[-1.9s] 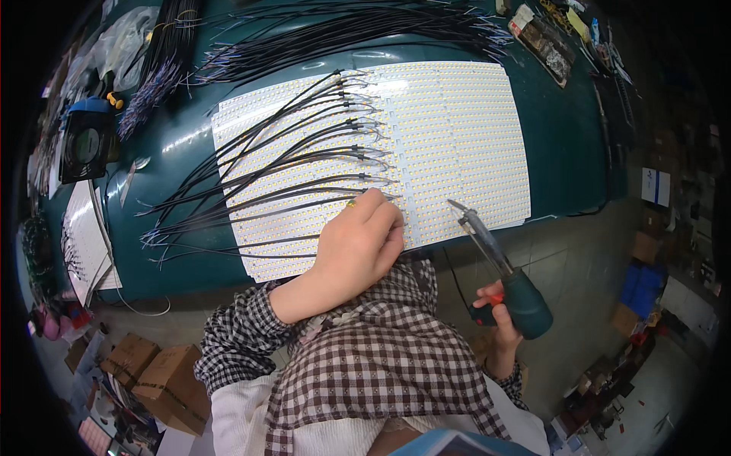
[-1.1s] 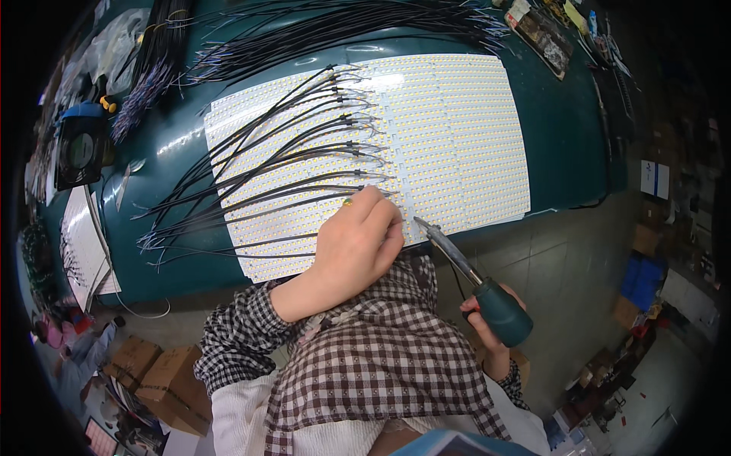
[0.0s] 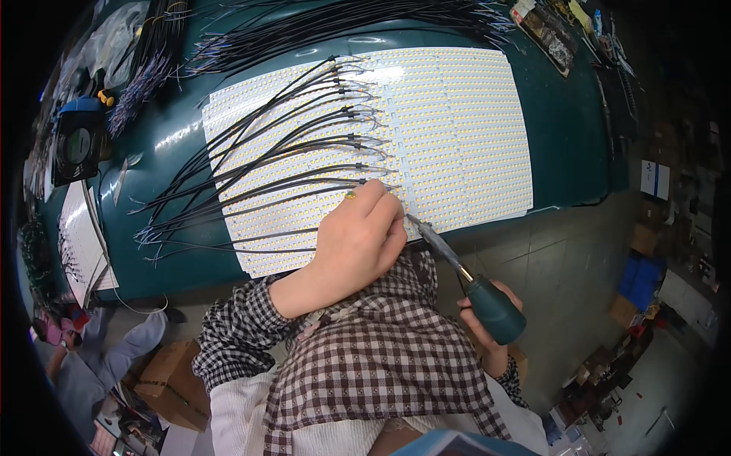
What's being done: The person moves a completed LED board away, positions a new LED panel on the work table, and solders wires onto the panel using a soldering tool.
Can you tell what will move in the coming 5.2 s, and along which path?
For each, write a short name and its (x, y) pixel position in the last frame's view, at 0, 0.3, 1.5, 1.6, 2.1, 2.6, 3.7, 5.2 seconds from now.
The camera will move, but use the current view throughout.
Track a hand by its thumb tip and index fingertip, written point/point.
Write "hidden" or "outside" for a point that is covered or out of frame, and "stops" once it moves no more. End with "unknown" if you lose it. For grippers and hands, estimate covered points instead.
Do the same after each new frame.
green soldering gun: (482, 293) (492, 293) (488, 289) (488, 289) (506, 282) (511, 281) (488, 295) (472, 298)
left hand: (396, 221)/(394, 218) (396, 218)/(394, 217) (395, 219)/(393, 216) (395, 219)/(393, 216) (394, 219)/(393, 214) (397, 240)/(401, 230) (390, 227)/(388, 226) unknown
right hand: (450, 312)/(469, 287) (456, 309)/(468, 295) (456, 308)/(468, 290) (458, 307)/(468, 291) (475, 300)/(480, 284) (484, 302)/(484, 273) (458, 313)/(468, 292) (442, 316)/(462, 291)

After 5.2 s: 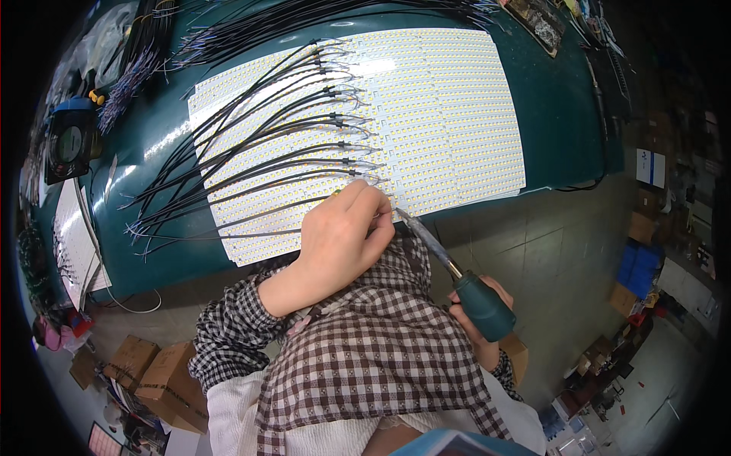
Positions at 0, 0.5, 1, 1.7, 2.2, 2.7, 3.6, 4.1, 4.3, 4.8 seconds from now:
green soldering gun: (471, 288) (486, 288) (556, 194) (555, 164) (562, 163) (556, 126) (545, 122) (542, 132) (545, 123) (560, 127)
white LED board with soldered wires: (367, 129) (367, 129) (367, 129) (365, 136) (348, 145) (303, 159) (290, 166) (159, 248) (104, 281) (83, 241)
right hand: (439, 307)/(459, 281) (454, 305)/(465, 289) (563, 211)/(537, 196) (562, 175)/(538, 165) (568, 173)/(544, 163) (564, 133)/(537, 125) (563, 127)/(538, 114) (558, 127)/(536, 117) (562, 123)/(539, 111) (569, 123)/(549, 114)

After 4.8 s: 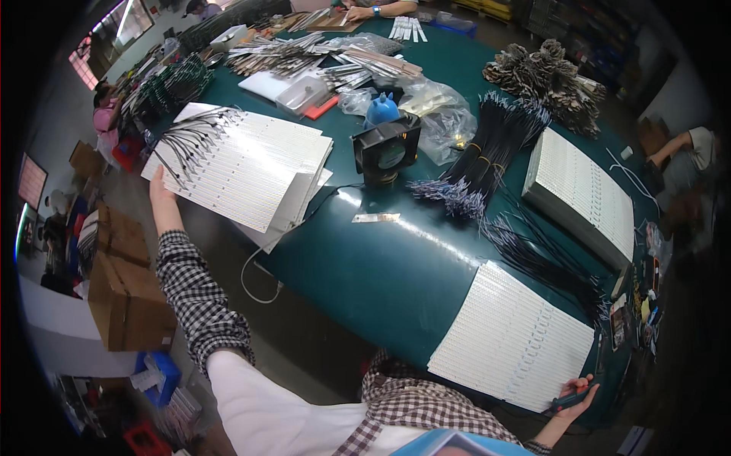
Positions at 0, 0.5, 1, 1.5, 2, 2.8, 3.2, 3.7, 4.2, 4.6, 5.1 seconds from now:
green soldering gun: (592, 385) (588, 386) (588, 386) (584, 390) (586, 389) (589, 392) (591, 394) (608, 415) (613, 370) (607, 366) (602, 373)
white LED board with soldered wires: (234, 160) (263, 167) stops
small bunch of black wires: hidden hidden hidden hidden (564, 271) (592, 241) (603, 243) (522, 343) (507, 347) stops
single black wire: hidden hidden hidden hidden hidden hidden hidden hidden (494, 319) (481, 288) (495, 282)
left hand: (159, 163)/(165, 159) (215, 187)/(229, 167) outside (569, 273)/(579, 250) (566, 271)/(568, 261) (599, 249)/(600, 241) (610, 249)/(617, 242) (530, 355)/(534, 343) (510, 327)/(510, 323) (519, 312)/(524, 301) (528, 306)/(533, 299)
right hand: (597, 384)/(590, 377) (592, 391)/(584, 382) (590, 390)/(583, 380) (583, 398)/(572, 384) (583, 401)/(576, 388) unknown

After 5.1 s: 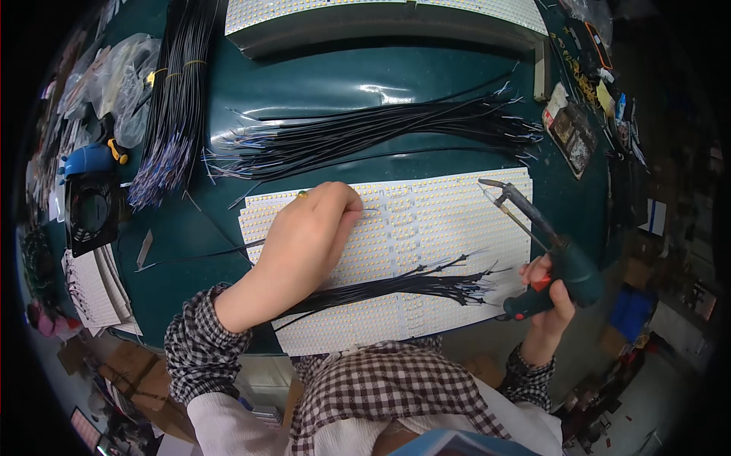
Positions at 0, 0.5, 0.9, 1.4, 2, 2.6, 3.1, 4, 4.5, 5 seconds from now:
green soldering gun: (565, 260) (558, 267) (541, 265) (524, 270) (525, 268) (529, 266) (522, 271) (496, 278) (491, 277) (487, 277)
single black wire: (258, 243) (266, 246) (276, 233) (284, 226) (281, 229) (283, 224) stops
left hand: (355, 218)/(353, 205) (372, 205)/(365, 202) (384, 202)/(378, 198) stops
right hand: (559, 288)/(546, 253) (546, 296)/(540, 256) (521, 296)/(518, 258) (500, 295)/(502, 264) (501, 292)/(502, 265) (509, 291)/(507, 264) (497, 296)/(502, 268) (464, 302)/(481, 275) stops

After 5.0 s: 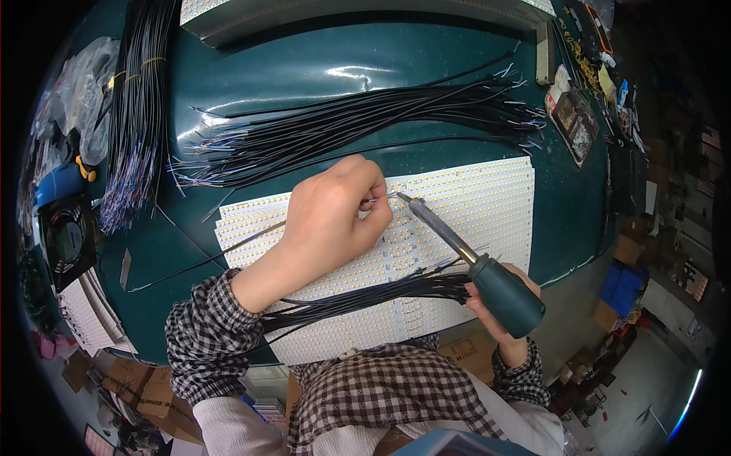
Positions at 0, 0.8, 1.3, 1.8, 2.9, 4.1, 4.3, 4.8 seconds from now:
green soldering gun: (489, 276) (504, 274) (511, 273) (500, 275) (492, 274) (557, 292) (557, 290) (561, 286)
single black wire: hidden hidden hidden hidden hidden (354, 293) (312, 278) (305, 262)
right hand: (460, 300)/(477, 269) (468, 300)/(483, 273) (474, 301)/(489, 269) (465, 303)/(480, 277) (461, 301)/(479, 269) (538, 313)/(529, 285) (536, 314)/(528, 282) (542, 308)/(533, 277)

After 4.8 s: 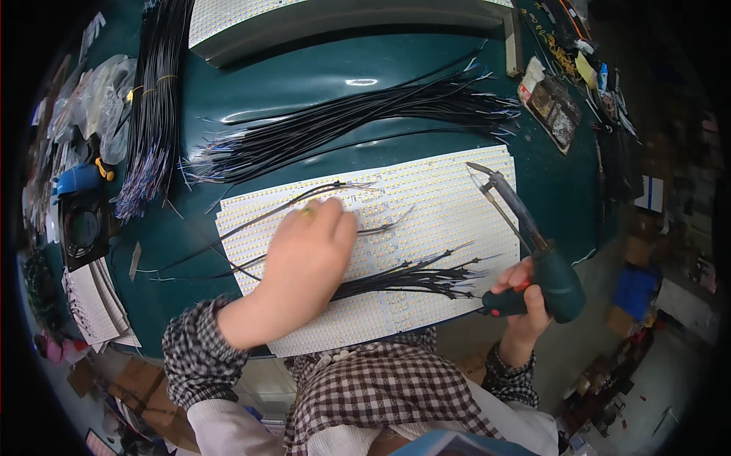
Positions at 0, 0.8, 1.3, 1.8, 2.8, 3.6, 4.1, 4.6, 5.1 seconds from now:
green soldering gun: (549, 268) (528, 264) (518, 264) (495, 275) (472, 275) (475, 275) (471, 276) (481, 276) (480, 274)
single black wire: (291, 247) (254, 250) (259, 222) stops
left hand: (346, 239)/(345, 234) (347, 214)/(340, 208) (369, 202)/(363, 196) (362, 202)/(357, 198) stops
right hand: (530, 292)/(520, 262) (507, 290)/(500, 268) (499, 291)/(490, 265) (458, 304)/(471, 279) (443, 301)/(459, 270) (444, 301)/(463, 274) (443, 300)/(458, 275) (448, 301)/(463, 279) (449, 298)/(461, 276)

